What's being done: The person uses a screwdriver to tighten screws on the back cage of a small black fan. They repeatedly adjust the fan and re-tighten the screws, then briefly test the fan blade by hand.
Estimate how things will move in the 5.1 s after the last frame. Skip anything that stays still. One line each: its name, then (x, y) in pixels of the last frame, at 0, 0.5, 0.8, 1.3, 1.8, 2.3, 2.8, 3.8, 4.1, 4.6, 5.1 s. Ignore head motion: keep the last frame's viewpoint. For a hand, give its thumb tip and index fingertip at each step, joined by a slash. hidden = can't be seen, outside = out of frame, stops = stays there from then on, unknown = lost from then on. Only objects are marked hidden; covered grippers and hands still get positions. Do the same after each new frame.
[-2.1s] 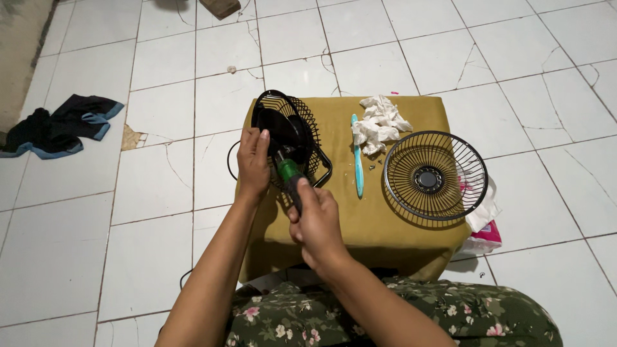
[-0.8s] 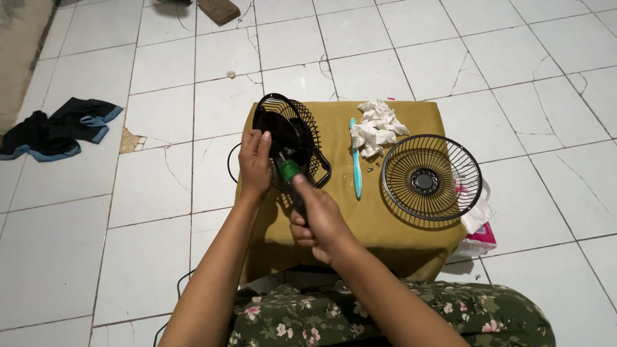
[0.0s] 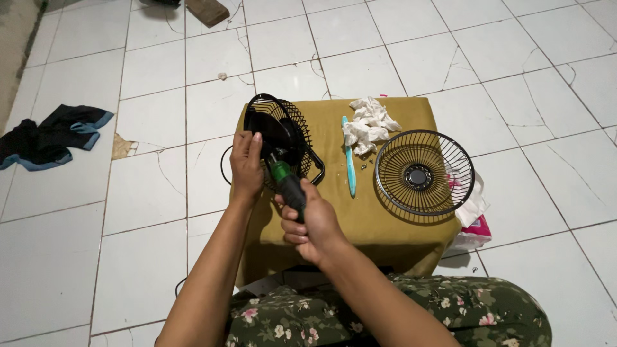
right hand: (306, 181)/(284, 201) (280, 197)/(300, 195) (288, 182)/(289, 203) (277, 203)/(303, 190) (289, 185)/(304, 179) (297, 182)/(296, 197) (286, 188)/(285, 209) (297, 187)/(284, 209) (283, 193)/(298, 195) (298, 180)/(288, 209) (279, 196)/(304, 197)

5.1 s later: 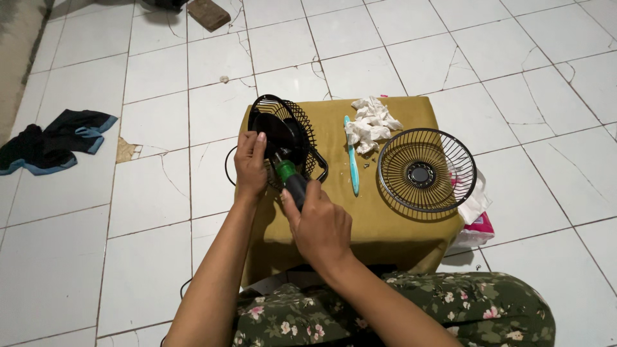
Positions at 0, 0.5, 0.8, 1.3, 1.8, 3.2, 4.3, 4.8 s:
right hand: (284, 195)/(308, 196) (276, 210)/(310, 180) (281, 198)/(305, 191) (285, 200)/(304, 183) (281, 191)/(305, 196) (308, 180)/(295, 209) (281, 196)/(304, 198) (291, 181)/(292, 203)

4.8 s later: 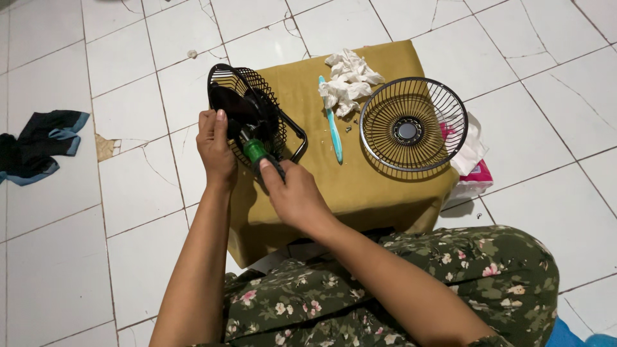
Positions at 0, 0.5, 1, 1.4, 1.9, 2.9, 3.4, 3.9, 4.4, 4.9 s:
right hand: (263, 162)/(270, 185) (278, 155)/(266, 181) (257, 170)/(276, 180) (247, 178)/(285, 159) (272, 153)/(273, 180) (257, 180)/(285, 164) (258, 187)/(289, 161) (264, 169)/(288, 169) (282, 154)/(275, 182) (266, 170)/(286, 171)

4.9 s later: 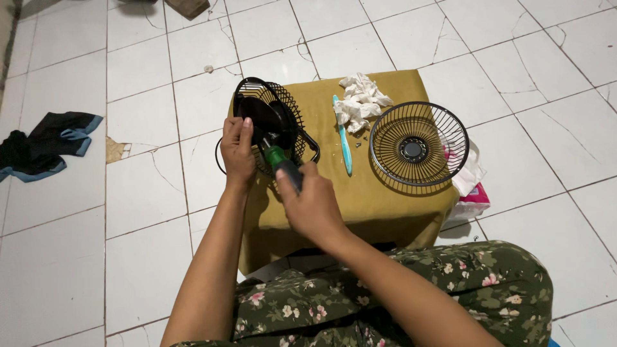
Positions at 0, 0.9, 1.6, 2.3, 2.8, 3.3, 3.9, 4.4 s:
right hand: (282, 175)/(299, 177) (284, 168)/(301, 178) (273, 192)/(295, 165) (277, 182)/(301, 169) (276, 185)/(303, 169) (277, 179)/(303, 173) (278, 196)/(300, 164) (278, 185)/(305, 179)

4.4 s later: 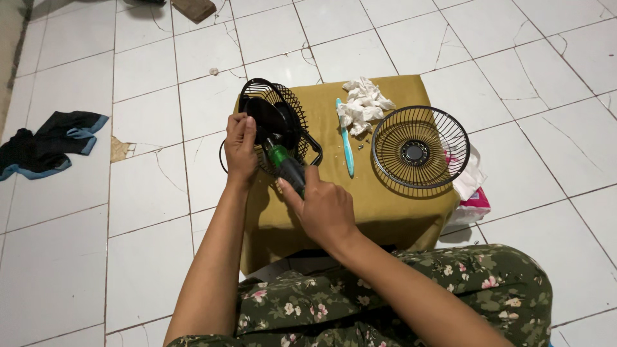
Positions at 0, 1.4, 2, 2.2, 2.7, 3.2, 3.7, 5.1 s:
left hand: (251, 119)/(258, 129) (251, 118)/(260, 128) (251, 118)/(259, 127) (251, 118)/(260, 128) (250, 118)/(258, 127) (249, 118)/(258, 126) (249, 117)/(256, 123) (259, 135)/(259, 125)
right hand: (281, 185)/(308, 179) (282, 188)/(302, 172) (281, 181)/(302, 175) (287, 175)/(294, 181) (276, 186)/(300, 175) (282, 173)/(299, 172) (296, 158)/(284, 183) (281, 185)/(305, 167)

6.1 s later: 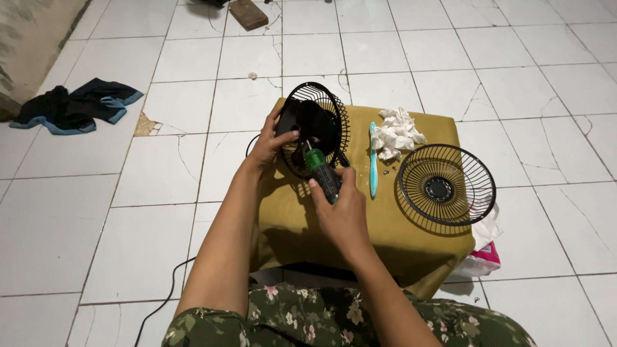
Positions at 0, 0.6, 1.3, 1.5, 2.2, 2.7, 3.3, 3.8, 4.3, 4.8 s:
green and black screwdriver: (319, 167) (322, 161) stops
left hand: (297, 136)/(283, 106) (294, 132)/(281, 108) (313, 124)/(304, 120) (308, 110)/(306, 121) (326, 114)/(308, 86) (304, 95)/(305, 99) (302, 99)/(303, 101) (300, 101)/(305, 110) stops
right hand: (312, 182)/(333, 177) (328, 163)/(334, 178) (327, 166)/(338, 175) (322, 171)/(342, 167) (322, 177)/(341, 155) (321, 172)/(340, 160) (325, 171)/(354, 158) (320, 182)/(350, 160) (325, 189)/(356, 158) (327, 177)/(357, 183)

